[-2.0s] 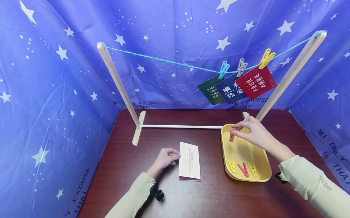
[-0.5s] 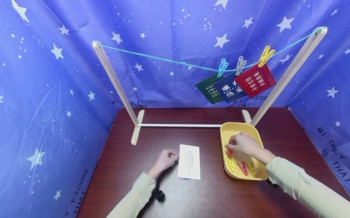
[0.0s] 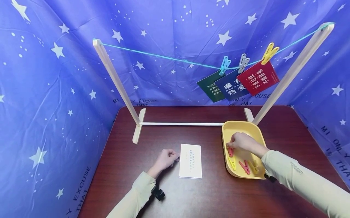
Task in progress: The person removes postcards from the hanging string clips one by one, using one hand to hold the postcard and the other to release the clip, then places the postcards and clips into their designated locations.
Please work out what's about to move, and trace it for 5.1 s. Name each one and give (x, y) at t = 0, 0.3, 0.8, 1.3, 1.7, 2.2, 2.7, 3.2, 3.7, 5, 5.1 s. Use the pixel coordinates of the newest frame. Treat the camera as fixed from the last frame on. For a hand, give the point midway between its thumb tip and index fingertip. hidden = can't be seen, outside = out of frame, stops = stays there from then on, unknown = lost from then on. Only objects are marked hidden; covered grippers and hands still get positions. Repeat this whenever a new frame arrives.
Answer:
left hand: (183, 157) (183, 157) (183, 157) (184, 155) (183, 154) (184, 150) (185, 144) (192, 133) (198, 121) (207, 91) (207, 91)
right hand: (234, 148) (234, 146) (234, 146) (235, 145) (236, 144) (234, 142) (231, 132) (228, 118) (222, 100) (232, 58) (232, 60)

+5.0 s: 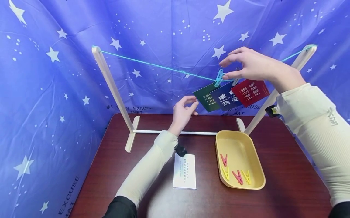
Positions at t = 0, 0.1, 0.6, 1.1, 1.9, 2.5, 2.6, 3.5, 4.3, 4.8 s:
green postcard: (208, 97) (208, 97) (209, 98) (209, 99) (208, 100) (206, 100) (206, 100) (197, 103) (194, 108) (195, 114)
light blue clothespin: (219, 78) (219, 78) (220, 78) (219, 78) (220, 81) (220, 77) (220, 76) (222, 73) (225, 83) (224, 94)
left hand: (202, 100) (203, 100) (205, 100) (205, 103) (205, 103) (201, 104) (200, 104) (190, 108) (187, 113) (188, 118)
right hand: (227, 70) (227, 72) (226, 72) (226, 73) (230, 76) (232, 73) (233, 72) (234, 69) (238, 81) (237, 93)

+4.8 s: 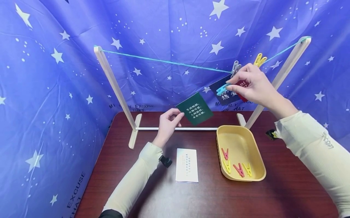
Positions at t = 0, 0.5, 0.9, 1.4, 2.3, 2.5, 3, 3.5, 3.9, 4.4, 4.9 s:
green postcard: (194, 110) (194, 114) (194, 121) (192, 133) (190, 146) (190, 148) (188, 157) (187, 162) stops
light blue clothespin: (223, 90) (224, 100) (224, 109) (224, 119) (227, 133) (228, 136) (231, 142) (232, 147) (232, 150) (234, 153) (234, 154)
left hand: (188, 114) (187, 119) (186, 123) (185, 130) (184, 139) (183, 142) (182, 151) (183, 155) stops
right hand: (234, 88) (234, 99) (234, 108) (231, 118) (233, 130) (234, 134) (236, 139) (237, 144) (237, 146) (238, 150) (237, 152)

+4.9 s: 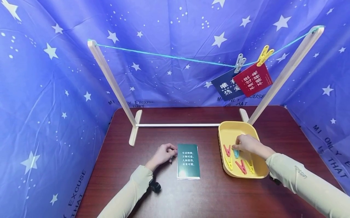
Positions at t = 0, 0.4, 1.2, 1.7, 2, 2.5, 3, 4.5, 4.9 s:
left hand: (182, 152) (180, 151) (180, 150) (182, 149) (184, 148) (190, 145) (195, 136) (220, 94) (223, 90)
right hand: (240, 149) (240, 147) (240, 148) (243, 144) (239, 142) (241, 131) (238, 123) (248, 57) (247, 58)

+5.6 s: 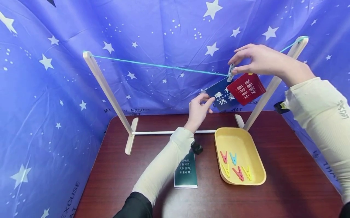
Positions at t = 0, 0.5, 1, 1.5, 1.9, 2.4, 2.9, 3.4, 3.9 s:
navy blue postcard: (221, 96) (221, 96) (221, 95) (218, 94) (217, 95) (214, 96) (210, 98) (208, 100) (207, 101)
gray clothespin: (231, 73) (231, 73) (231, 73) (231, 70) (232, 66) (233, 65) (236, 72) (239, 76) (242, 71)
left hand: (218, 98) (219, 98) (217, 97) (214, 98) (212, 99) (210, 101) (206, 103) (203, 105) (202, 106)
right hand: (237, 66) (239, 69) (242, 69) (243, 66) (244, 63) (247, 62) (249, 68) (252, 73) (256, 68)

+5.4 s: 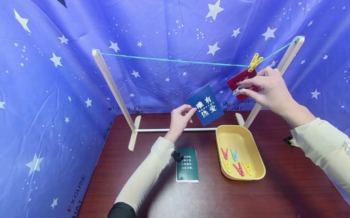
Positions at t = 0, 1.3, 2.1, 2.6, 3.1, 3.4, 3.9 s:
navy blue postcard: (205, 106) (204, 119) (199, 126) (196, 131) (197, 134) (197, 136) (197, 139)
gray clothespin: (238, 90) (239, 107) (237, 118) (235, 123) (233, 128) (234, 132) (237, 138)
left hand: (201, 109) (199, 120) (194, 126) (190, 132) (192, 135) (193, 136) (191, 138)
right hand: (246, 88) (244, 105) (243, 115) (239, 121) (238, 126) (238, 129) (240, 136)

